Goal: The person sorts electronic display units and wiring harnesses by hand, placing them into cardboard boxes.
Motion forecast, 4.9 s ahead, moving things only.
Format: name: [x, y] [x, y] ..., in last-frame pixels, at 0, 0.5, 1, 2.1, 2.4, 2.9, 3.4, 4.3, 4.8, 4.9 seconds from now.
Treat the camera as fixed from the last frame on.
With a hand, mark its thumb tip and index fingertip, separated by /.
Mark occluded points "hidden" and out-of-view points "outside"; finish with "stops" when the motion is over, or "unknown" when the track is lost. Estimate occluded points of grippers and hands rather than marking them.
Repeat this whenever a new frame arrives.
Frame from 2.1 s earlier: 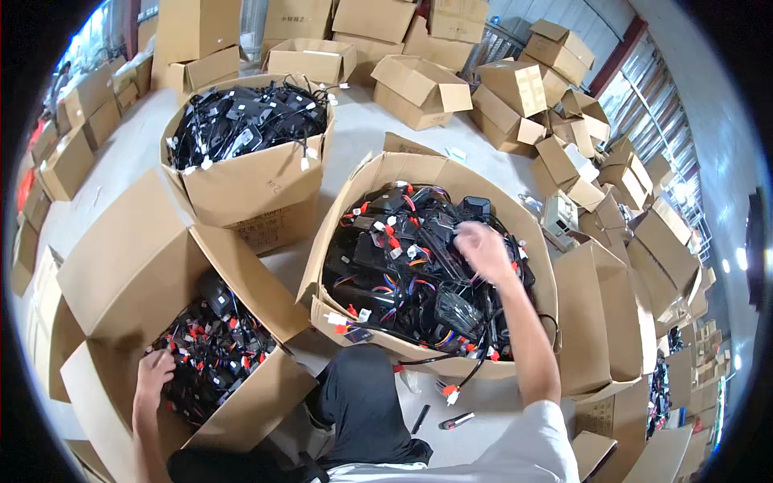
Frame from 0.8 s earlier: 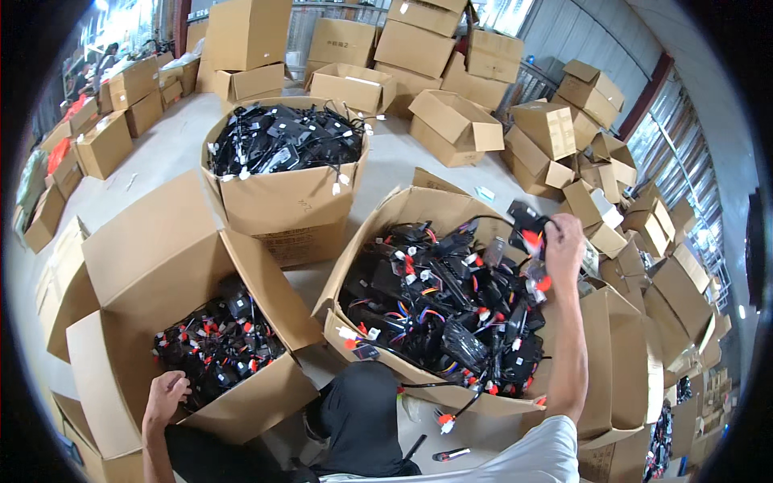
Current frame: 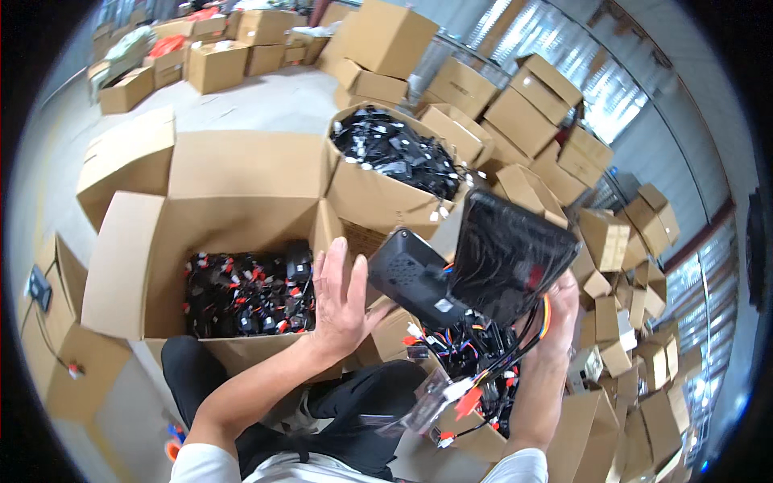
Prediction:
black display unit with cable: [507, 254] [376, 284] [284, 301] [272, 205] [240, 225] [271, 264] hidden hidden hidden hidden
black display unit with cable: [417, 278] [313, 247] [292, 256] hidden hidden hidden hidden hidden hidden hidden
black film-covered display unit with cable: hidden hidden hidden hidden hidden hidden hidden [501, 298] [464, 187] [438, 129]
left hand: [385, 304]/[368, 258] [303, 276]/[302, 256] [268, 269]/[295, 274] [249, 219]/[283, 204] [238, 231]/[244, 230] [270, 270]/[266, 269] [271, 274]/[258, 281] [329, 275]/[331, 274] [429, 164]/[442, 157] [381, 114]/[403, 108]
right hand: [549, 265]/[534, 252] [446, 278]/[446, 269] [356, 330]/[335, 316] [309, 327]/[297, 306] [319, 288]/[317, 276] [344, 246]/[345, 240] [308, 284]/[309, 275] [516, 332]/[521, 316] [492, 314]/[512, 287] [461, 327]/[477, 300]

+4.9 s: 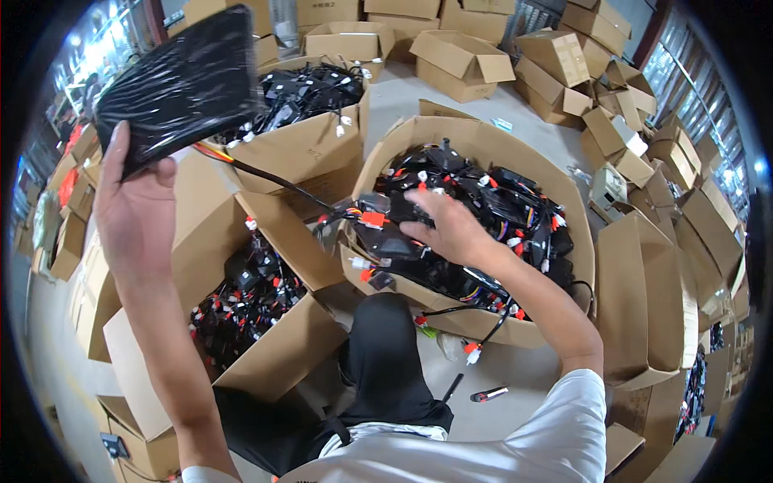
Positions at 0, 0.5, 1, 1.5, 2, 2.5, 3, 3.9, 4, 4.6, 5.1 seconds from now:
black film-covered display unit with cable: [179, 91] [66, 160] [165, 261] [184, 270] [180, 258] [180, 261] hidden hidden hidden hidden hidden
black display unit with cable: hidden [299, 254] [311, 248] [326, 247] [212, 268] [220, 272] [174, 240] [235, 296] [238, 289] stops
right hand: [403, 230]/[405, 190] [298, 281]/[311, 244] [299, 258]/[312, 251] [318, 237]/[325, 235] [243, 276]/[225, 271] [228, 236]/[228, 241] [165, 233]/[179, 223] [264, 277]/[251, 268] [263, 273]/[251, 264] [324, 211]/[325, 186] [463, 184]/[465, 178]

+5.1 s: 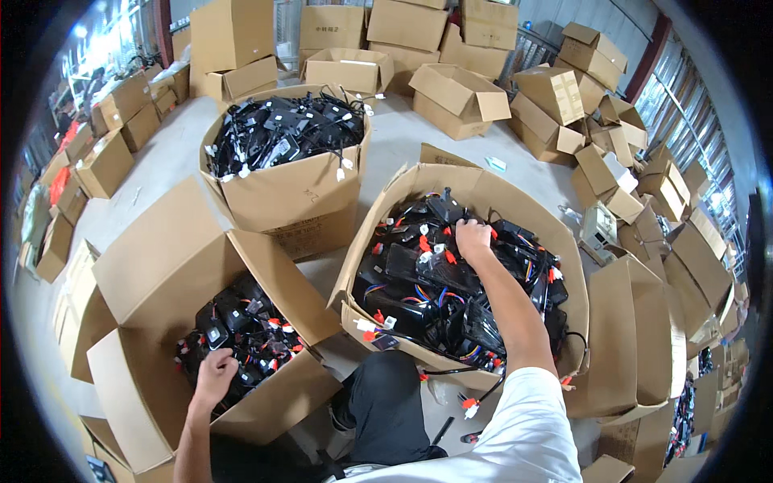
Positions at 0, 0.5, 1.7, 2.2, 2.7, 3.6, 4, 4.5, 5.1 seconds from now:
black display unit with cable: [473, 235] [512, 211] [351, 274] [340, 320] [349, 305] [146, 201] [266, 343] [246, 354] [152, 327]
black film-covered display unit with cable: hidden hidden [364, 293] [323, 343] [315, 311] [179, 149] [238, 313] hidden hidden
left hand: [232, 362]/[228, 354] [231, 354]/[230, 347] [319, 294]/[333, 290] [310, 318]/[318, 311] [296, 312]/[304, 303] [93, 274]/[106, 244] [190, 335]/[217, 329] [218, 369]/[193, 346] [150, 339]/[159, 335]
right hand: [463, 233]/[465, 227] [541, 197]/[539, 182] [486, 209]/[474, 188] [342, 376]/[327, 329] [385, 364]/[357, 340] [423, 265]/[426, 234] [309, 289]/[302, 261] [273, 294]/[269, 300] [195, 337]/[197, 333]

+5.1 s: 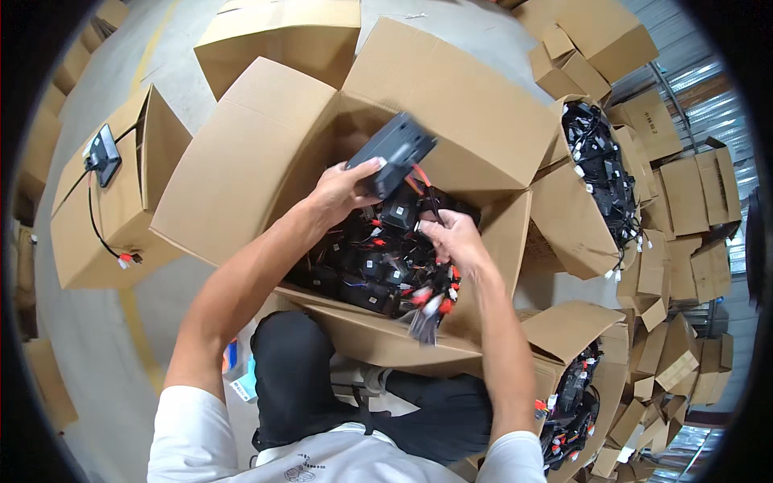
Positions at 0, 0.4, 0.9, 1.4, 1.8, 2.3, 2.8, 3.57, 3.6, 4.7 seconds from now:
black display unit with cable: [390, 155] [369, 197] [350, 190] [366, 184] hidden hidden hidden hidden hidden hidden
black display unit with cable: hidden hidden hidden hidden hidden [623, 417] [662, 423] [550, 355] [543, 358] [404, 317]
black film-covered display unit with cable: hidden hidden hidden hidden hidden hidden [626, 449] [445, 325] [435, 322] [353, 333]
left hand: [381, 164]/[380, 165] [365, 198]/[356, 199] [365, 200]/[354, 206] [347, 195]/[337, 195] [320, 240]/[319, 238] [325, 246]/[324, 241] [482, 366]/[484, 355] [436, 327]/[470, 321] [424, 330]/[458, 321] [337, 293]/[407, 284]
right hand: [425, 225]/[422, 219] [411, 204]/[412, 197] [396, 225]/[396, 223] [544, 367]/[558, 351] [569, 429]/[566, 434] [644, 445]/[635, 446] unknown

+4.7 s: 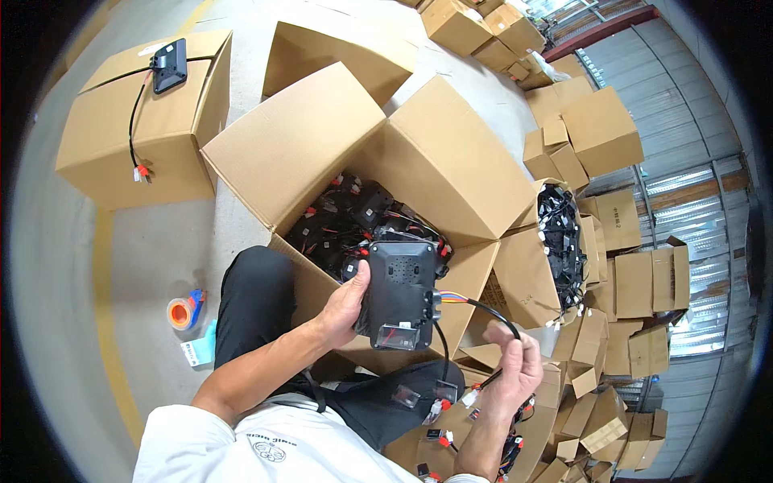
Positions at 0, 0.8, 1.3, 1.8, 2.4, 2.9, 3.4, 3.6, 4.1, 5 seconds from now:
black display unit with cable: [401, 295] [401, 310] [433, 190] [351, 190] [336, 187] [330, 177] [346, 184] stops
black film-covered display unit with cable: hidden hidden hidden hidden hidden hidden [520, 375] [514, 367] [580, 392] [376, 325]
left hand: [364, 257]/[413, 268] [407, 331]/[404, 295] [440, 201]/[433, 185] [350, 189]/[339, 181] [334, 194]/[320, 186] [315, 172]/[315, 176] [349, 161]/[342, 161] [348, 193]/[344, 193] [442, 275]/[449, 258] [403, 285]/[409, 292]
right hand: [513, 341]/[514, 325] [424, 317]/[431, 310] [418, 315]/[417, 287] [409, 223]/[410, 221] [362, 227]/[366, 213] [409, 276]/[416, 263] [529, 377]/[521, 388] [514, 363]/[510, 373] [579, 420]/[574, 416] [499, 440]/[510, 442]

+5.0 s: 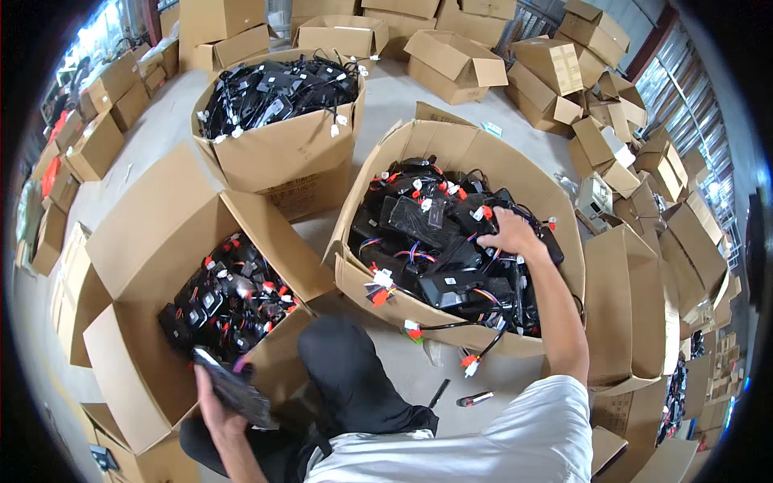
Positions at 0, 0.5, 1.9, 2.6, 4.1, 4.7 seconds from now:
black film-covered display unit with cable: [233, 386] [238, 376] [217, 389] [136, 357] hidden hidden
black display unit with cable: [513, 235] [519, 139] [241, 370] [180, 351] [209, 353] [168, 330]
left hand: [190, 364]/[206, 351] [205, 368]/[227, 356] [240, 393]/[233, 349] [132, 372]/[130, 344] [154, 323]/[139, 305] [173, 352]/[161, 333]
right hand: [483, 231]/[497, 212] [544, 133]/[542, 126] [217, 339]/[218, 306] [154, 375]/[154, 297] [216, 353]/[223, 350] [409, 198]/[427, 175]

